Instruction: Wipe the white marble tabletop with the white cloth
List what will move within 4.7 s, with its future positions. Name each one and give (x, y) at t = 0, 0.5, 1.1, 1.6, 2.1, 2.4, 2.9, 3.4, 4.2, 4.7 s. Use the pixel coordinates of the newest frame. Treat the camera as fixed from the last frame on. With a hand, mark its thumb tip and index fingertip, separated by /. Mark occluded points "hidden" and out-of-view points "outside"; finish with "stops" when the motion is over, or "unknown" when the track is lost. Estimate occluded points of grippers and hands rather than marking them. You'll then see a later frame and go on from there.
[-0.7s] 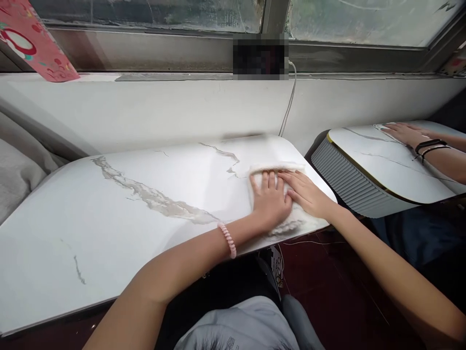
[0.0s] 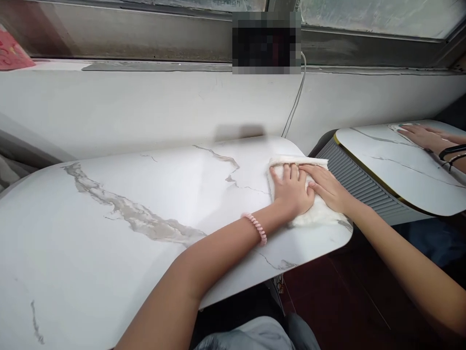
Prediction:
white cloth: (304, 191) (289, 159) (276, 155) (261, 173) (253, 233) (250, 229) (227, 174) (219, 157) (201, 220) (173, 285)
right hand: (309, 183)/(297, 168) (292, 148)/(283, 142) (279, 144)/(272, 138) (263, 166)/(256, 155) (257, 224)/(246, 199) (250, 220)/(241, 199) (227, 165)/(223, 156) (219, 146)/(217, 138) (200, 213)/(199, 190) (169, 285)/(169, 243)

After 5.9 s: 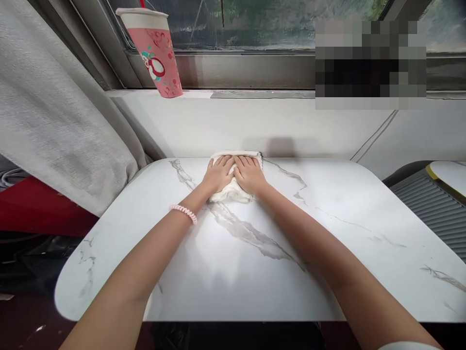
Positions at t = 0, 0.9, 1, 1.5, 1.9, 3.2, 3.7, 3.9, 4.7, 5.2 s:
white cloth: (234, 176) (233, 177) (232, 182) (224, 208) (195, 268) (146, 198) (159, 179) (162, 178) (175, 197) (186, 242)
left hand: (234, 169)/(236, 159) (232, 172)/(234, 162) (232, 176)/(233, 165) (222, 202)/(225, 187) (192, 260)/(200, 231) (147, 192)/(155, 179) (160, 173)/(167, 163) (161, 172)/(168, 162) (173, 191)/(179, 179) (186, 233)/(192, 210)
right hand: (236, 168)/(234, 158) (235, 171)/(232, 160) (233, 175)/(232, 163) (224, 202)/(224, 184) (191, 267)/(195, 232) (143, 190)/(150, 175) (158, 170)/(161, 160) (159, 169)/(163, 159) (172, 190)/(174, 175) (183, 237)/(186, 210)

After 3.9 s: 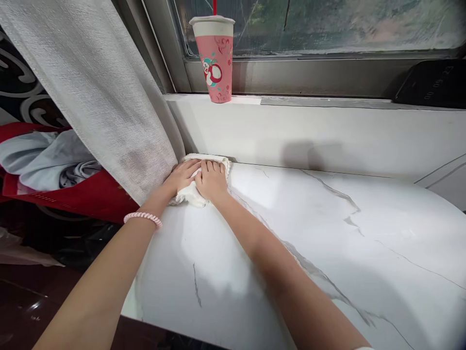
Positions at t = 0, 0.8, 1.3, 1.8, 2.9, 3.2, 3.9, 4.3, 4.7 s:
white cloth: (199, 179) (212, 201) (225, 253) (252, 312) (263, 183) (265, 183) (297, 248) (334, 297) (333, 262)
left hand: (199, 174)/(205, 164) (210, 195)/(215, 183) (224, 243)/(229, 218) (249, 296)/(258, 258) (264, 179)/(265, 168) (266, 178)/(266, 167) (301, 243)/(296, 218) (338, 292)/(326, 251) (336, 258)/(325, 226)
right hand: (199, 171)/(202, 161) (211, 194)/(214, 179) (225, 249)/(227, 219) (254, 312)/(251, 260) (266, 178)/(265, 165) (268, 179)/(267, 165) (307, 249)/(295, 218) (344, 305)/(325, 254) (338, 261)/(322, 226)

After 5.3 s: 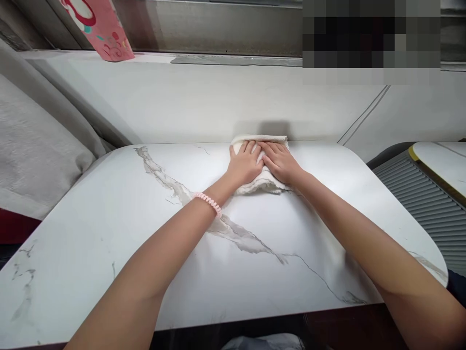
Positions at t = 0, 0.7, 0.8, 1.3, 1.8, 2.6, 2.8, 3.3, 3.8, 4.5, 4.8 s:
white cloth: (261, 163) (268, 181) (273, 199) (316, 255) (308, 197) (304, 159) (305, 161) (315, 188) (357, 239) (376, 202) (361, 180)
left hand: (262, 157)/(261, 146) (270, 177)/(267, 162) (276, 189)/(272, 172) (324, 249)/(311, 214) (322, 192)/(309, 171) (314, 149)/(307, 140) (314, 152)/(306, 142) (328, 183)/(317, 166) (372, 229)/(352, 199) (389, 194)/(376, 177) (372, 173)/(363, 161)
right hand: (263, 156)/(257, 145) (272, 177)/(265, 161) (279, 191)/(270, 172) (315, 249)/(302, 215) (309, 183)/(299, 172) (308, 141)/(299, 140) (308, 145)/(299, 143) (321, 176)/(310, 166) (367, 221)/(348, 200) (386, 187)/(367, 176) (370, 166)/(354, 160)

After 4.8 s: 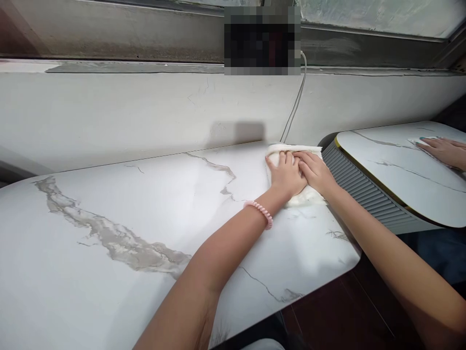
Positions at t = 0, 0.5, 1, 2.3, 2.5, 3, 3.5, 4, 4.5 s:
white cloth: (297, 175) (268, 165) (256, 183) (184, 259) (178, 233) (166, 187) (118, 197) (61, 296) outside
left hand: (303, 167)/(297, 157) (273, 157)/(269, 148) (261, 177)/(256, 163) (186, 256)/(189, 220) (178, 231)/(181, 201) (162, 185)/(166, 167) (116, 197)/(124, 176) (55, 298)/(67, 250) outside
right hand: (300, 162)/(289, 157) (270, 153)/(262, 149) (256, 172)/(249, 165) (179, 250)/(175, 224) (171, 222)/(170, 204) (156, 177)/(158, 169) (108, 187)/(109, 180) (27, 301)/(40, 262) outside

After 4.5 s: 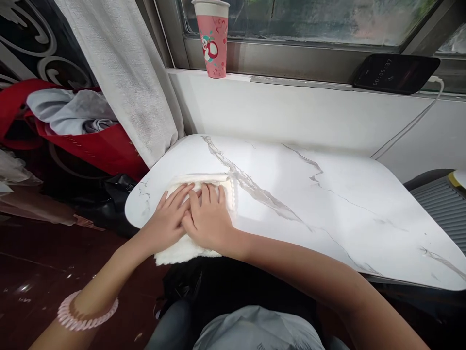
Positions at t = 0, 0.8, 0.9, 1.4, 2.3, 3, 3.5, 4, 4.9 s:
white cloth: (196, 218) (188, 162) (195, 156) (210, 145) (217, 188) (246, 185) (267, 153) (271, 160) (318, 225)
left hand: (190, 216)/(199, 188) (188, 159)/(194, 150) (195, 152)/(200, 145) (211, 141)/(214, 134) (216, 187)/(220, 169) (246, 183)/(247, 168) (267, 149)/(270, 140) (273, 158)/(272, 148) (324, 222)/(319, 199)
right hand: (184, 212)/(191, 190) (185, 153)/(190, 146) (193, 147)/(196, 141) (209, 135)/(210, 131) (213, 181)/(214, 170) (246, 177)/(243, 166) (270, 145)/(264, 140) (274, 153)/(268, 148) (323, 214)/(312, 196)

